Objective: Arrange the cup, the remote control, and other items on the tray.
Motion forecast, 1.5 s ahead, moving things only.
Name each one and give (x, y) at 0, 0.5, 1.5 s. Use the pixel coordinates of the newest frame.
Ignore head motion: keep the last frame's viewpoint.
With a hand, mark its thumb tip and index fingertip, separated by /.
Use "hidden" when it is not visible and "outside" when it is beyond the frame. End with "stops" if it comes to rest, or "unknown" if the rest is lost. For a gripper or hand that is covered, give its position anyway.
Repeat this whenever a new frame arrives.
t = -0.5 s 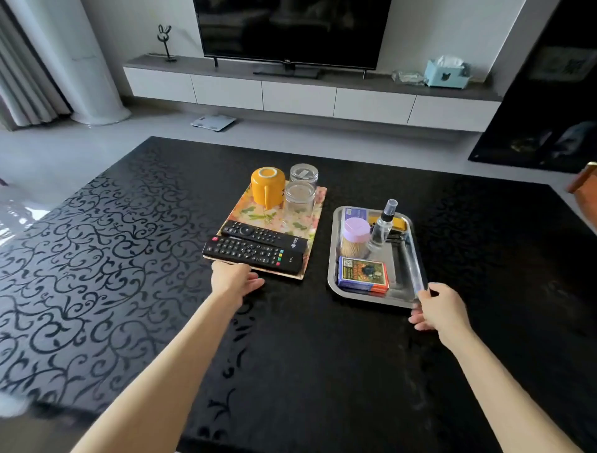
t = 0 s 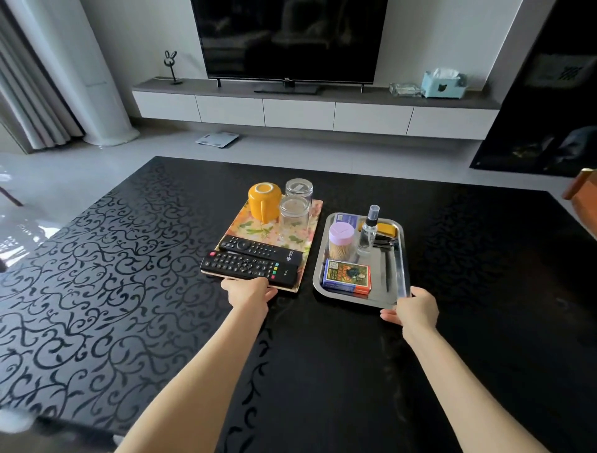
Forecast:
left hand: (263, 287)/(240, 276) (285, 288)/(256, 283) (282, 294)/(253, 289)
right hand: (404, 301)/(409, 289) (408, 298)/(412, 289) (416, 302)/(423, 291)

